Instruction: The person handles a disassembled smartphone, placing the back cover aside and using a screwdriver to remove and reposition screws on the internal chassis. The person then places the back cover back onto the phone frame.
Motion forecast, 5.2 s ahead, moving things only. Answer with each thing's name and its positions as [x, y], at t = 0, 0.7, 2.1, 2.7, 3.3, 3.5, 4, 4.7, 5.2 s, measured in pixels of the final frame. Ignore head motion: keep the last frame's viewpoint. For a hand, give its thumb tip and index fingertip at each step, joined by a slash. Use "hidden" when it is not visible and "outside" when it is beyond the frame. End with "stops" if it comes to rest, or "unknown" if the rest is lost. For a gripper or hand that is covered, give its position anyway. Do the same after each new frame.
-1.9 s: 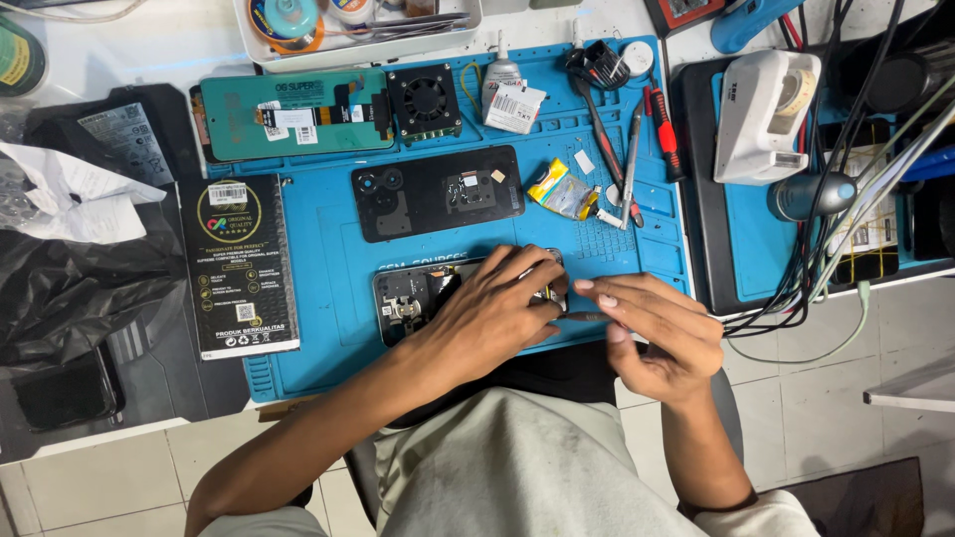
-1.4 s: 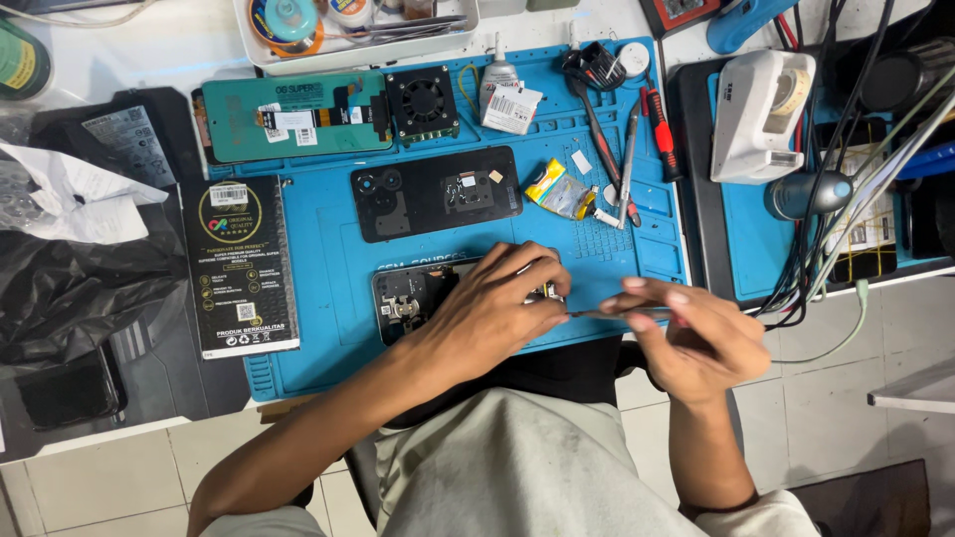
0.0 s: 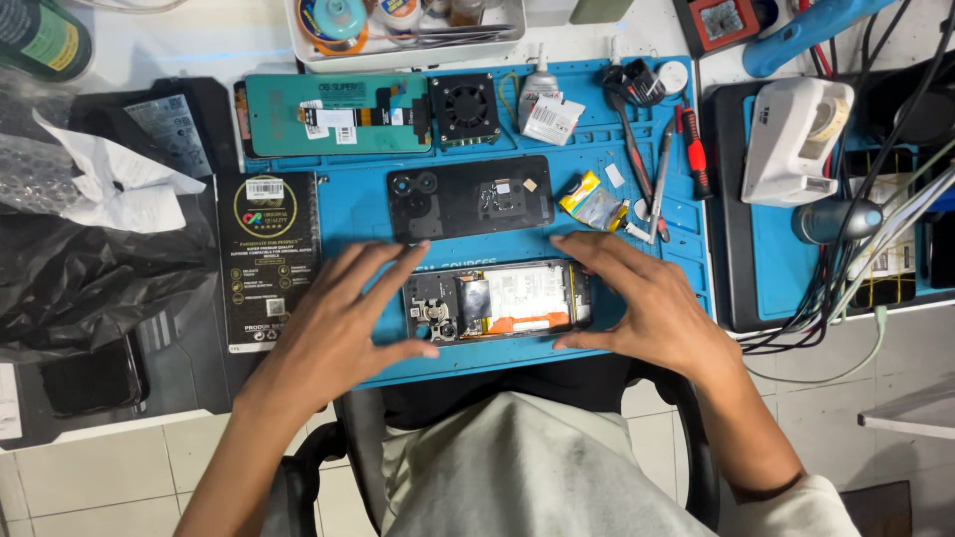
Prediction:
red-handled precision screwdriver: hidden [598, 277] [619, 286] [583, 405] hidden hidden hidden [545, 348] [548, 346]
left hand: [435, 358]/[419, 244] [425, 260]/[442, 255] [452, 358]/[447, 251] [458, 347]/[450, 258] [457, 357]/[456, 259] stops
right hand: [561, 348]/[559, 240] [567, 342]/[575, 242] [576, 343]/[597, 237] [534, 394]/[540, 349] [486, 396]/[478, 342] [486, 398]/[484, 337] [512, 402]/[507, 345] [513, 385]/[491, 331] [515, 382]/[490, 330]

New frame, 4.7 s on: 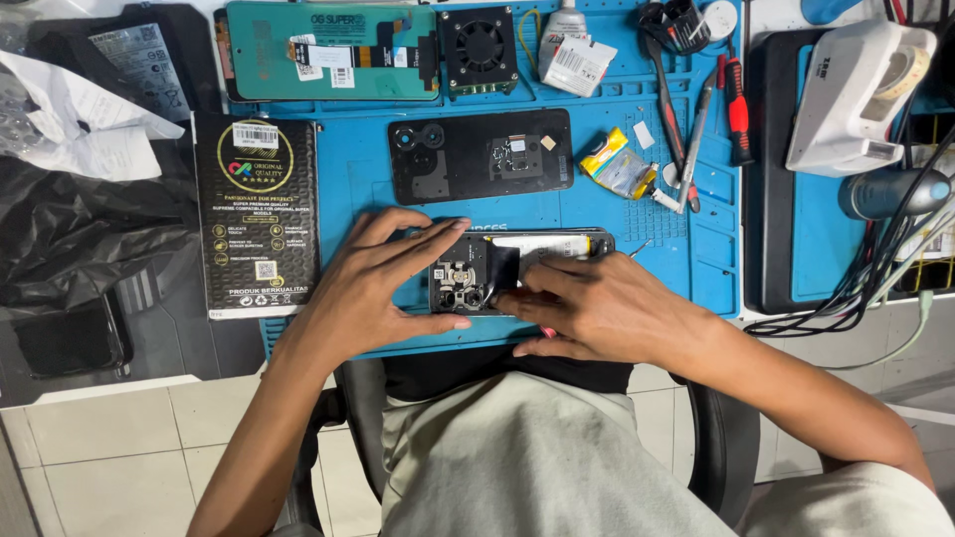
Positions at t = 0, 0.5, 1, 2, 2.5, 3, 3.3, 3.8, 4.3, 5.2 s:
red-handled precision screwdriver: [558, 324] [561, 322] [583, 278] [577, 283] [574, 284] [579, 279] [576, 279] [575, 286] stops

